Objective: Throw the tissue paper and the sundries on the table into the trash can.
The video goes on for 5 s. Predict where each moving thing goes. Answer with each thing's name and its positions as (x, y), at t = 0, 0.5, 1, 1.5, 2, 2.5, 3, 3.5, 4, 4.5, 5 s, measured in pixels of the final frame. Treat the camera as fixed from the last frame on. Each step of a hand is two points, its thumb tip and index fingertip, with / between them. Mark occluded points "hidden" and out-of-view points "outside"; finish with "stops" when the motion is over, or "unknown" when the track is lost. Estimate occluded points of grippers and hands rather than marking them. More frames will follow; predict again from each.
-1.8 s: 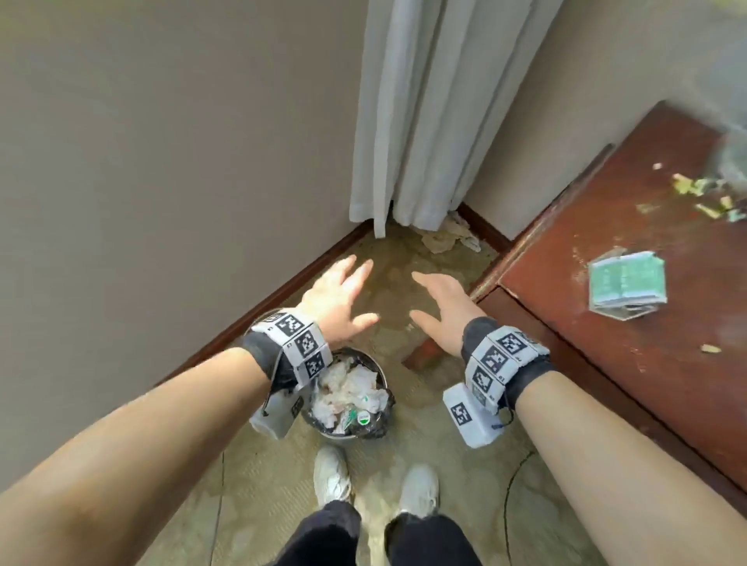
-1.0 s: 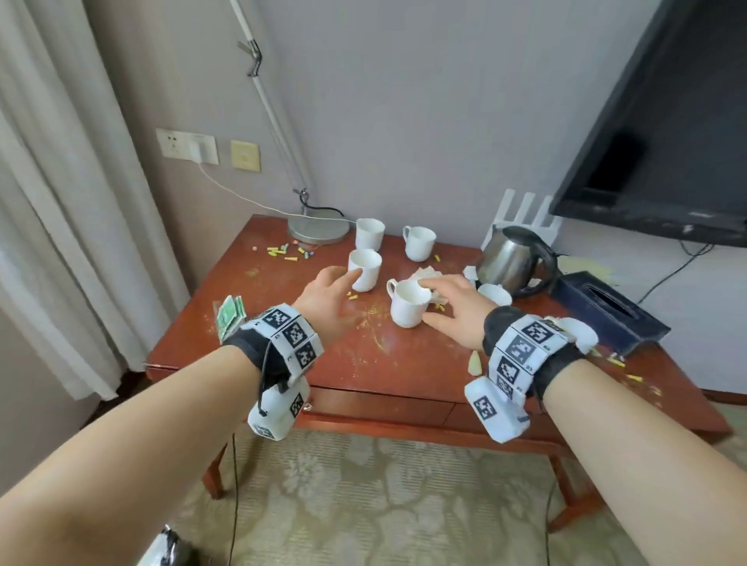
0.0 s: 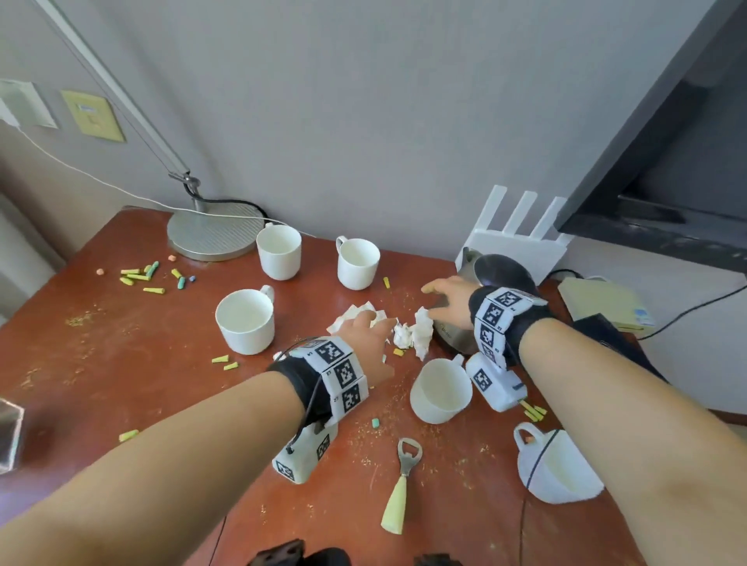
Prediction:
large crumpled white tissue: (354, 316) (362, 321) (378, 337) (384, 309) (376, 291) (375, 283) (370, 285) (177, 360) hidden outside outside
small crumpled white tissue: (413, 335) (408, 334) (405, 332) (412, 323) (422, 306) (434, 301) (452, 296) (306, 380) hidden outside outside
left hand: (392, 365)/(392, 315) (376, 364)/(371, 320) (371, 368)/(371, 346) (366, 327)/(374, 310) (375, 306)/(366, 289) (377, 301)/(363, 284) (379, 304)/(362, 278) (154, 418)/(147, 355) unknown
right hand: (424, 313)/(422, 291) (420, 334)/(409, 323) (425, 348)/(403, 335) (419, 329)/(406, 315) (426, 316)/(411, 298) (433, 317)/(421, 292) (447, 313)/(431, 284) (306, 398)/(288, 341) outside outside outside

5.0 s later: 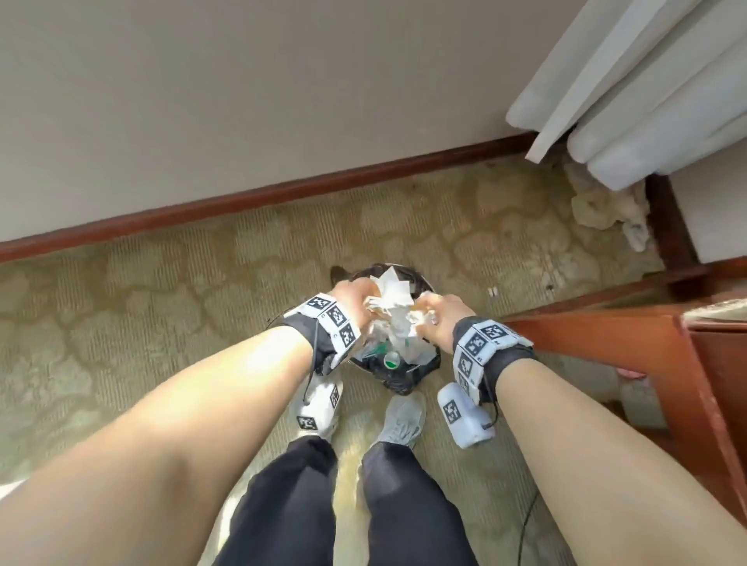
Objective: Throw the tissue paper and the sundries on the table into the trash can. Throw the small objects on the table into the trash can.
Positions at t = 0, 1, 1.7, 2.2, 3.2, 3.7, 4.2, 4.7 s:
small crumpled white tissue: (420, 317) (406, 332) hidden hidden hidden hidden hidden hidden
left hand: (376, 309)/(376, 298) (387, 275)/(388, 233) unknown
right hand: (418, 328)/(412, 307) (432, 309)/(439, 277) unknown

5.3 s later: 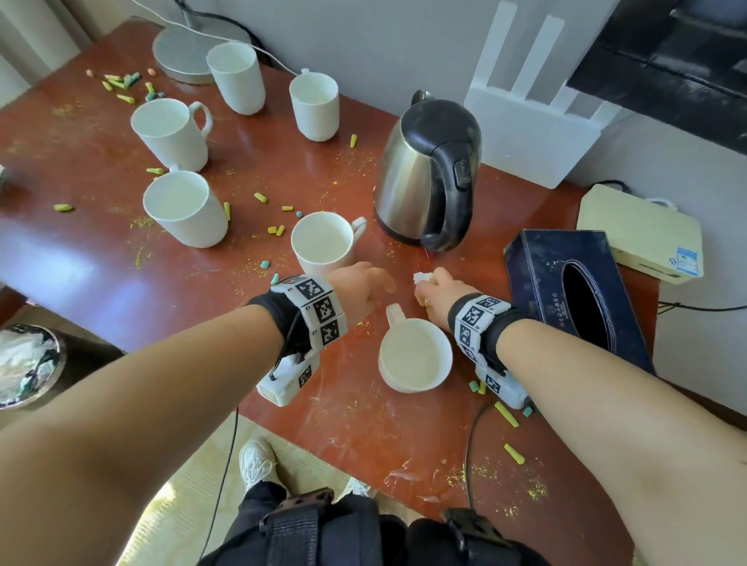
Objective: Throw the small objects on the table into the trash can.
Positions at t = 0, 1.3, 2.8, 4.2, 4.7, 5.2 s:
small white tissue wad: (423, 279) (482, 340) (508, 345) (494, 382) (517, 375) (503, 392)
few yellow chalk-like sticks: (507, 415) (507, 415) (466, 420) (476, 427) (477, 416) (440, 419)
left hand: (374, 295)/(392, 285) (458, 481)/(476, 409) (458, 422)/(451, 398) (476, 440)/(469, 421) (474, 435)/(463, 411) (440, 436)/(433, 417)
right hand: (425, 304)/(427, 298) (485, 362)/(474, 345) (516, 364)/(499, 354) (497, 402)/(484, 386) (518, 397)/(503, 384) (499, 411)/(485, 406)

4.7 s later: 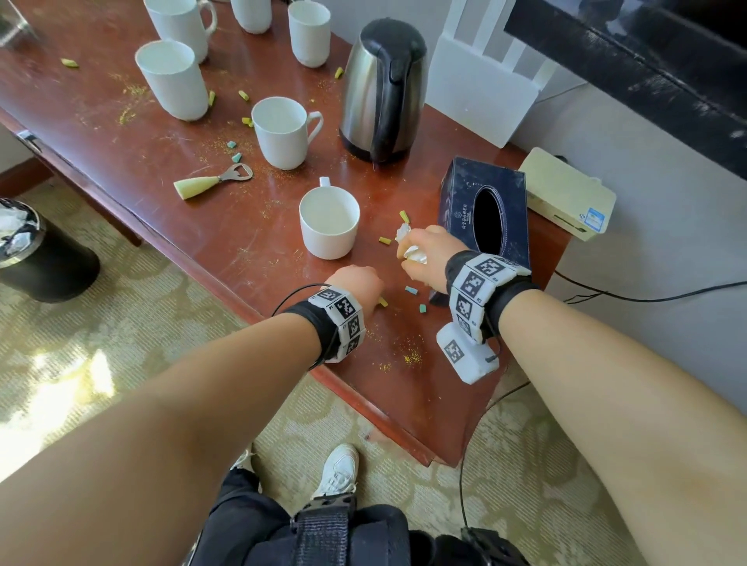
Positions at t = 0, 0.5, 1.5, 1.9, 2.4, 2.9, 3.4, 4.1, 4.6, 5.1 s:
small white tissue wad: (409, 243) (384, 235) outside outside outside outside hidden hidden hidden hidden
few yellow chalk-like sticks: (382, 302) (347, 294) outside outside outside outside outside outside hidden hidden
left hand: (371, 306)/(369, 293) (340, 294)/(341, 286) outside outside outside outside outside outside outside outside
right hand: (405, 261)/(398, 256) (380, 254)/(371, 251) outside outside outside outside outside outside outside outside

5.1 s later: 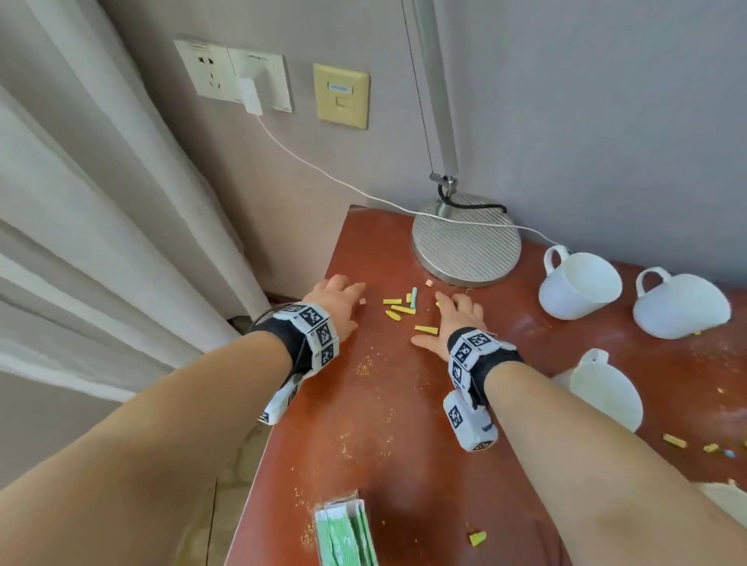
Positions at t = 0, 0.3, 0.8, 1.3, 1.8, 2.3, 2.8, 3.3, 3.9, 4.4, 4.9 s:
bunch of yellow chalk-like pieces: (397, 308) (397, 308) (397, 308) (406, 312) (407, 300) (375, 290) (370, 292) (376, 340) (427, 285) (406, 294) (370, 309)
bunch of yellow and teal chalk-like pieces: (430, 324) (426, 321) (427, 308) (436, 309) (419, 290) (410, 296) (419, 301) (428, 306) (475, 297) (484, 299) (491, 350)
left hand: (355, 321)/(364, 279) (363, 310)/(374, 304) (369, 290)/(373, 290) (411, 308)/(401, 290) (388, 308)/(394, 298) (375, 291)/(368, 294) (373, 293)/(372, 299) (361, 337)/(377, 328) (428, 280)/(428, 276) (424, 285)/(425, 277) (370, 340)/(360, 319)
right hand: (413, 336)/(439, 291) (421, 321)/(421, 313) (429, 316)/(422, 296) (426, 309)/(430, 305) (431, 298)/(418, 287) (410, 303)/(415, 290) (426, 309)/(417, 294) (420, 309)/(421, 307) (464, 298)/(466, 299) (470, 301)/(469, 300) (461, 351)/(465, 357)

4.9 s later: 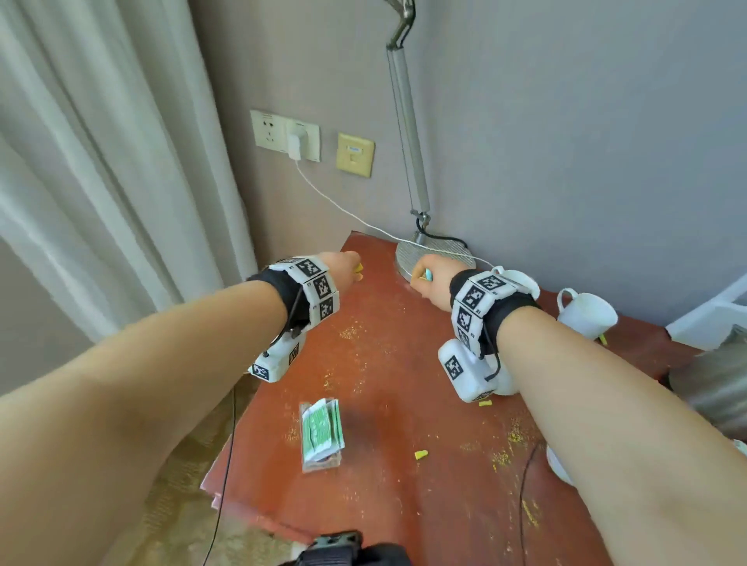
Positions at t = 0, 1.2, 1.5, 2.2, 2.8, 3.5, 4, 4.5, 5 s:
bunch of yellow chalk-like pieces: (358, 270) outside outside outside outside hidden hidden hidden hidden
bunch of yellow and teal chalk-like pieces: (427, 274) outside outside outside hidden hidden hidden hidden hidden
short yellow chalk-like piece: (420, 454) (420, 454) (420, 454) (420, 454) (420, 454) (420, 454) (432, 446) (443, 438) hidden
pair of yellow chalk-like pieces: (484, 403) (484, 403) (484, 403) (484, 403) (484, 403) (484, 403) (474, 425) (463, 451) (504, 460)
left hand: (357, 269)/(352, 266) outside outside outside outside/(108, 531) (428, 464)/(432, 433) (412, 464)/(422, 445) (427, 445)/(437, 437) (488, 512)/(467, 464)
right hand: (411, 279)/(413, 284) outside outside outside outside (504, 465)/(488, 424) (496, 422)/(472, 398) (499, 449)/(488, 442) (521, 473)/(511, 469)

